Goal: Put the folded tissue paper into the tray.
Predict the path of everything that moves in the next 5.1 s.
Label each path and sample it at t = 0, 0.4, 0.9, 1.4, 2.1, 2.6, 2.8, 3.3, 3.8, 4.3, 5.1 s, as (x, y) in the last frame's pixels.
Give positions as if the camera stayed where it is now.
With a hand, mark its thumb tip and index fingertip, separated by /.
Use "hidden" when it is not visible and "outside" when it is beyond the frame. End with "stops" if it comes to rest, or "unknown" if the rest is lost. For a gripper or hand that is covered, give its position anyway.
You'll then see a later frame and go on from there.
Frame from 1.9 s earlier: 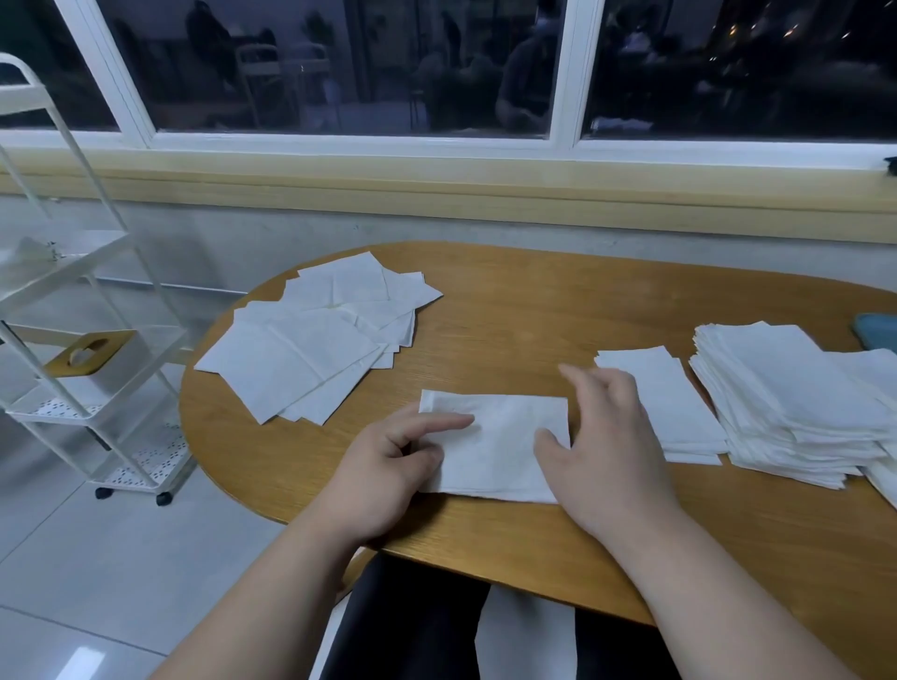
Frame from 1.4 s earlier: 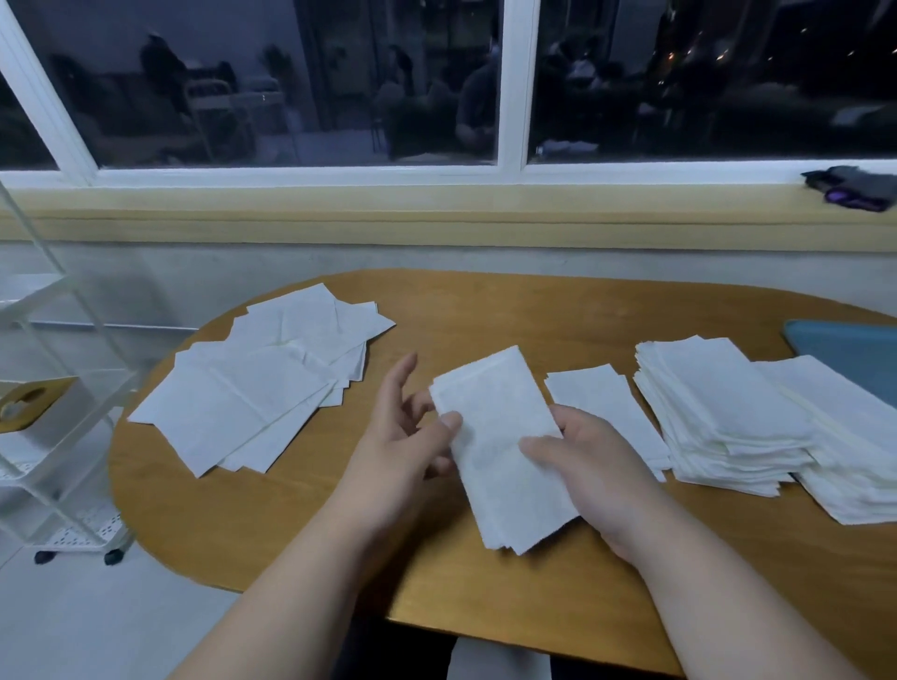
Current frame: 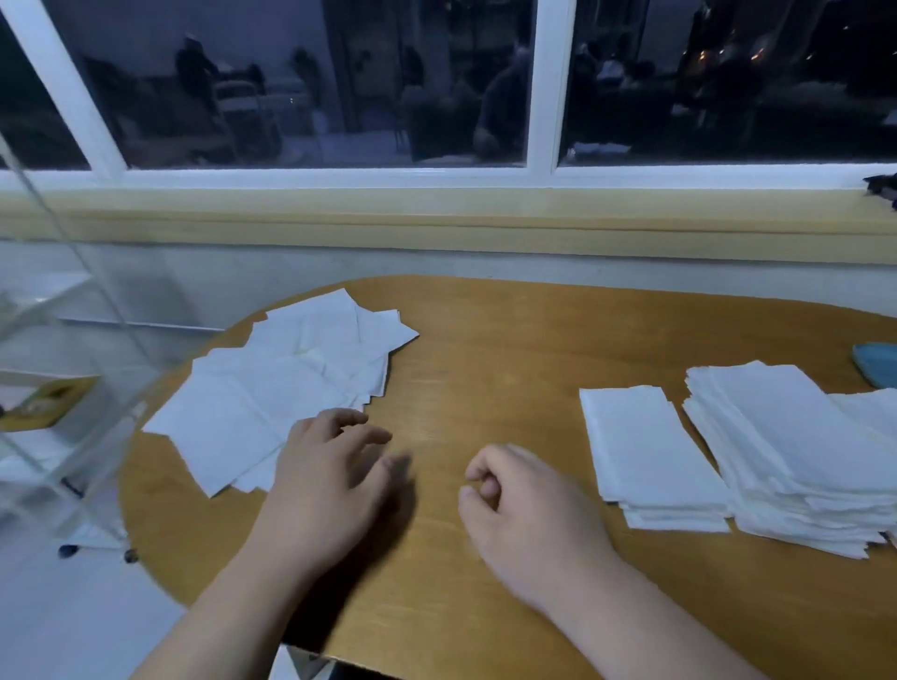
white tissue: (273, 393) (273, 393) (259, 408) (265, 425) (422, 519) (441, 590) (449, 614) (468, 576) (456, 594) outside (320, 461)
left hand: (397, 450)/(391, 441) (272, 484)/(268, 444) (219, 486)/(237, 424) (272, 493)/(275, 427) (460, 672)/(444, 573) outside/(422, 653) outside (417, 557)/(406, 478) (437, 667)/(435, 583) outside/(420, 601) (308, 485)/(336, 454)
right hand: (462, 475)/(473, 476) (322, 430)/(322, 411) (285, 417)/(293, 425) (341, 415)/(343, 430) (477, 586)/(483, 547) outside/(478, 629) outside/(480, 646) (518, 554)/(506, 501) (471, 660)/(477, 591) (490, 672)/(473, 677) (383, 390)/(372, 389)

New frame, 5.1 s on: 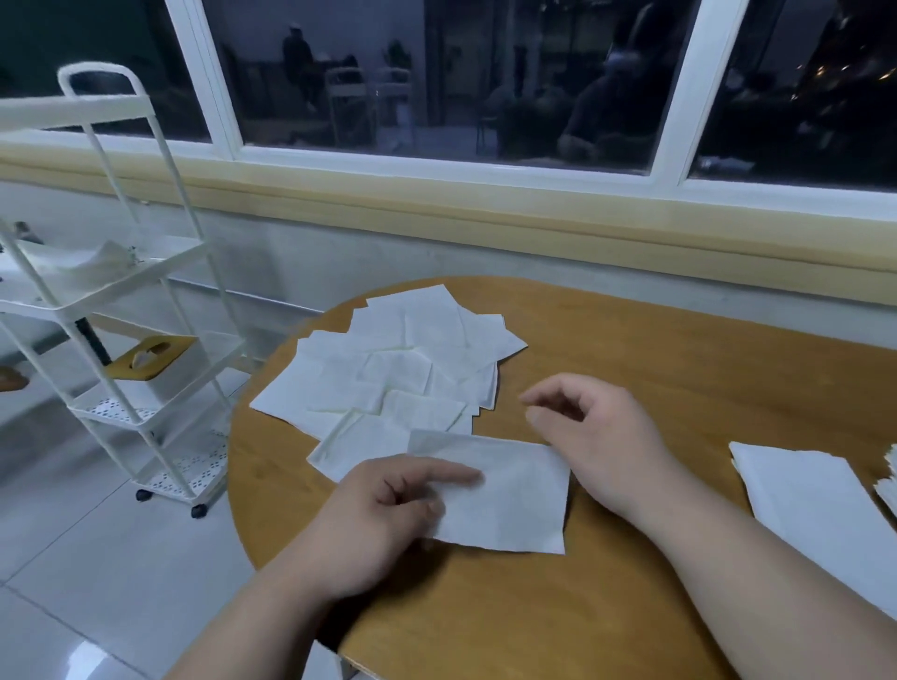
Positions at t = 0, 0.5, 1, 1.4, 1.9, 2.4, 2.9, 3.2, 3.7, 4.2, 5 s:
white tissue: (491, 492) (436, 450) (435, 457) (479, 492) (536, 594) (536, 594) (536, 594) (536, 594) (536, 594) (536, 594) (499, 547)
white tissue: (446, 351) (446, 351) (373, 339) (557, 440) (654, 620) outside outside outside outside outside (511, 550)
left hand: (440, 503)/(480, 477) (436, 478)/(464, 454) (442, 475)/(465, 454) (444, 486)/(471, 477) (554, 635)/(559, 558) outside outside outside outside/(638, 613) (578, 658)/(610, 620) (468, 501)/(467, 433)
right hand: (527, 410)/(519, 408) (409, 344)/(407, 326) (426, 325)/(419, 337) (647, 444)/(632, 445) (725, 641)/(718, 658) outside outside outside outside outside (526, 520)/(532, 524)

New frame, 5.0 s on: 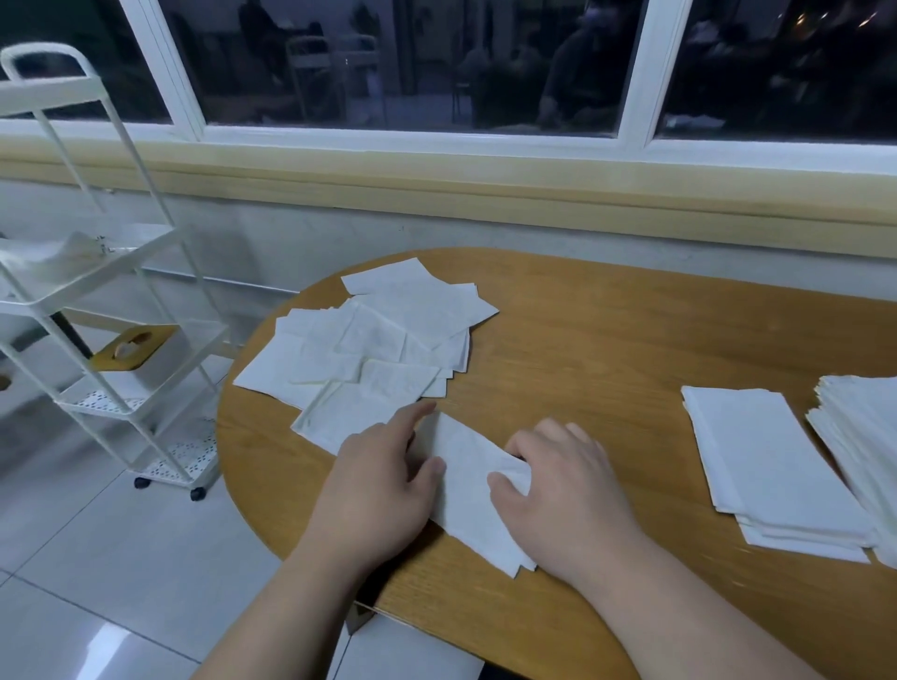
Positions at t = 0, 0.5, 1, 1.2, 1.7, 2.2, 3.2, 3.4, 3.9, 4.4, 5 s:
white tissue: (469, 491) (466, 497) (457, 498) (464, 506) (487, 494) (502, 489) hidden hidden hidden hidden hidden
white tissue: (472, 487) (465, 493) (457, 495) (464, 503) (486, 491) (502, 488) (455, 441) (452, 449) (454, 491) (458, 471) hidden
white tissue: (397, 380) (397, 380) (397, 380) (397, 380) (397, 380) (397, 380) (397, 380) (397, 380) (381, 390) (457, 339) (488, 489)
left hand: (443, 454)/(439, 393) (419, 438)/(436, 399) (417, 430)/(425, 397) (428, 440)/(431, 409) (450, 452)/(456, 424) (459, 488)/(479, 459) (403, 457)/(448, 429) (406, 463)/(447, 438) (412, 491)/(447, 468) (405, 478)/(446, 466) (457, 460)/(449, 375)
right hand: (496, 467)/(503, 471) (494, 471)/(517, 507) (484, 467)/(517, 512) (482, 480)/(509, 486) (512, 462)/(529, 477) (529, 457)/(517, 442) (403, 348)/(406, 333) (389, 382)/(382, 362) (384, 408)/(384, 411) (487, 326)/(480, 334) (509, 498)/(508, 504)

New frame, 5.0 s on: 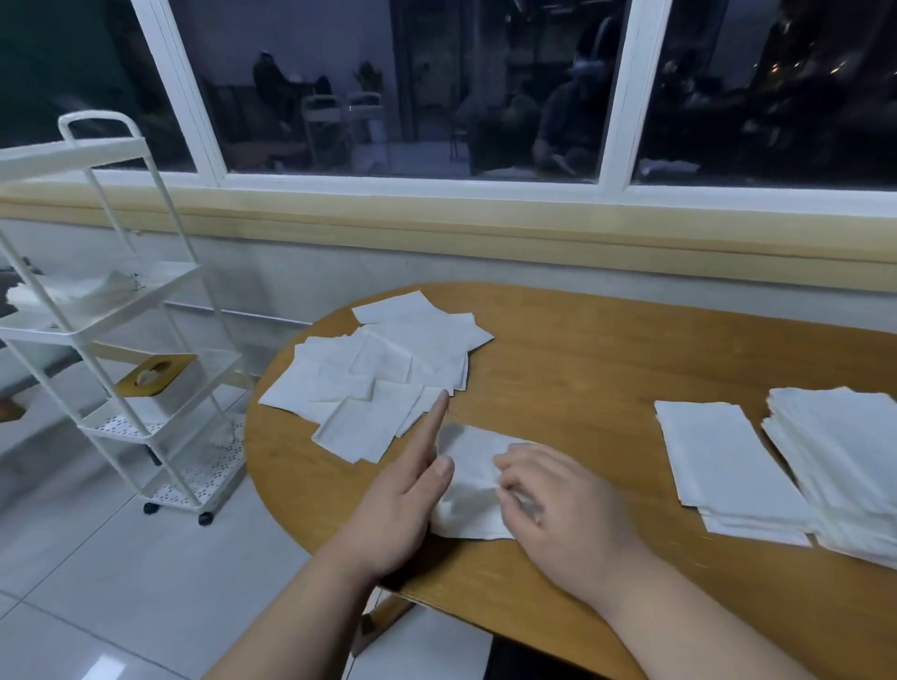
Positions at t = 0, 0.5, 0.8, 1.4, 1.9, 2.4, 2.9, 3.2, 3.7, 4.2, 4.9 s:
white tissue: (484, 481) (490, 492) (481, 487) (416, 489) (410, 484) (425, 471) (441, 475) hidden hidden hidden hidden
white tissue: (343, 372) (343, 372) (343, 372) (343, 372) (348, 360) (530, 458) (516, 461) (470, 461) (458, 472) (473, 492) (343, 512)
white tissue: (363, 423) (363, 423) (363, 423) (363, 423) (363, 423) (363, 423) (363, 423) (363, 423) (363, 423) (363, 423) (344, 434)
left hand: (458, 454)/(450, 387) (463, 487)/(496, 443) (435, 487)/(480, 478) (370, 487)/(408, 476) (378, 480)/(402, 477) (394, 451)/(419, 450) (409, 416)/(426, 388) (395, 412)/(416, 379) (447, 466)/(459, 445) (419, 495)/(460, 473) (276, 513)/(329, 487)
right hand: (502, 492)/(502, 499) (492, 529)/(502, 533) (504, 511)/(497, 517) (379, 397)/(372, 385) (369, 369)/(368, 375) (589, 453)/(575, 448) (520, 444)/(517, 420) (510, 460)/(499, 428) (519, 466)/(473, 461) (495, 417)/(476, 407) (332, 411)/(303, 410)

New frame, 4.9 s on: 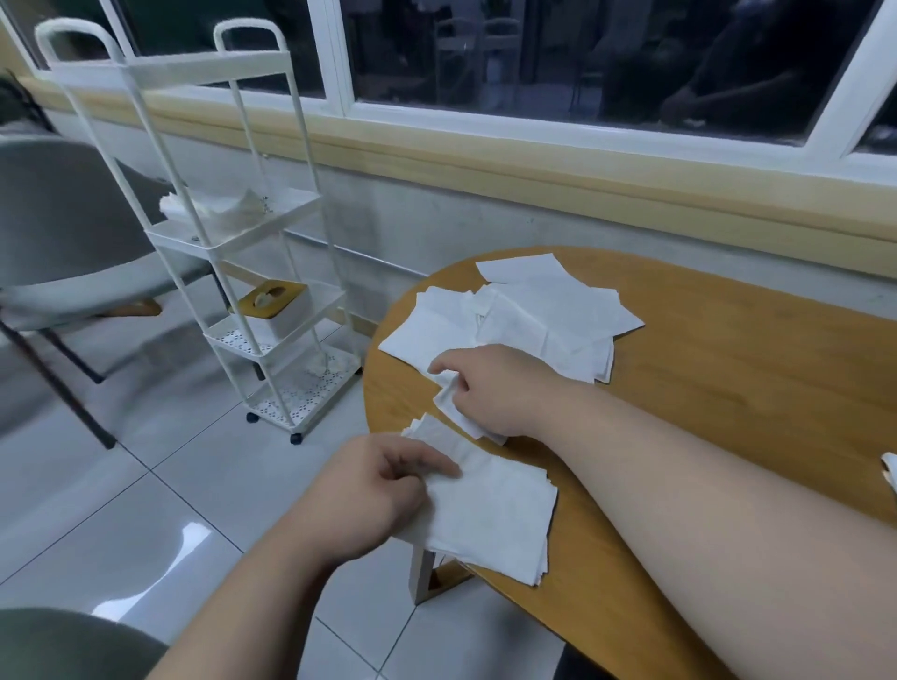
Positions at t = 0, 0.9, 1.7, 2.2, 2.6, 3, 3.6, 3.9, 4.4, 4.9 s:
white tissue: (476, 502) (736, 551) hidden hidden hidden hidden hidden hidden hidden hidden
white tissue: (469, 407) outside (703, 534) (679, 535) (809, 576) outside outside outside stops
left hand: (408, 488)/(466, 471) (687, 507)/(706, 542) (675, 544)/(707, 584) (646, 543)/(725, 536) (787, 525)/(888, 562) outside outside (741, 478)/(767, 482) (561, 411)/(570, 404) (552, 409)/(560, 404)
right hand: (462, 379)/(430, 371) outside (805, 535)/(805, 529) (786, 543)/(796, 504) outside outside outside (875, 552)/(844, 517) (615, 386)/(613, 368) (589, 336)/(581, 343)

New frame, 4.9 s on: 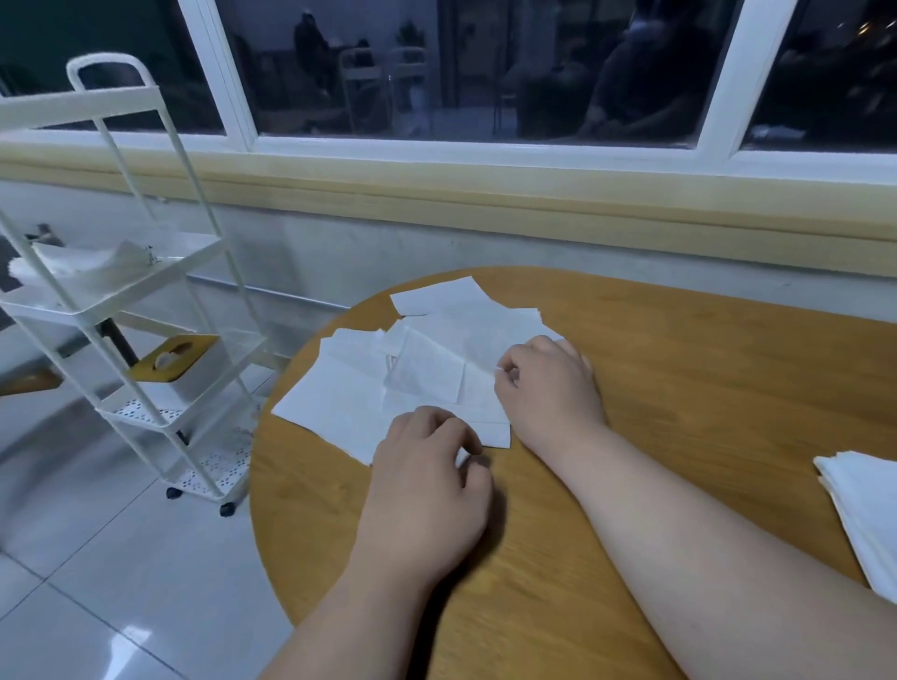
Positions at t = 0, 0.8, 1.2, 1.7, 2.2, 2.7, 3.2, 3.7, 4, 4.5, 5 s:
white tissue: (493, 336) (697, 582) outside (739, 665) outside outside (566, 573) (553, 566) stops
white tissue: hidden (483, 357) (483, 357) (483, 357) (483, 357) (483, 357) (483, 357) (483, 357) (477, 359) (598, 447) (676, 490)
left hand: (469, 465)/(479, 455) (668, 655)/(697, 665) (687, 673)/outside (657, 648)/(666, 562) (694, 675)/(751, 665) (675, 674)/(771, 641) (490, 570)/(542, 555) (472, 541)/(501, 508) (482, 519)/(496, 505) (513, 557)/(524, 505) (637, 588)/(643, 535)
right hand: (507, 367)/(502, 375) outside/(770, 679) outside outside outside outside/(886, 611) (690, 583)/(677, 529) (539, 404)/(513, 375) (524, 383)/(514, 390) (690, 514)/(684, 528) (736, 588)/(690, 529)

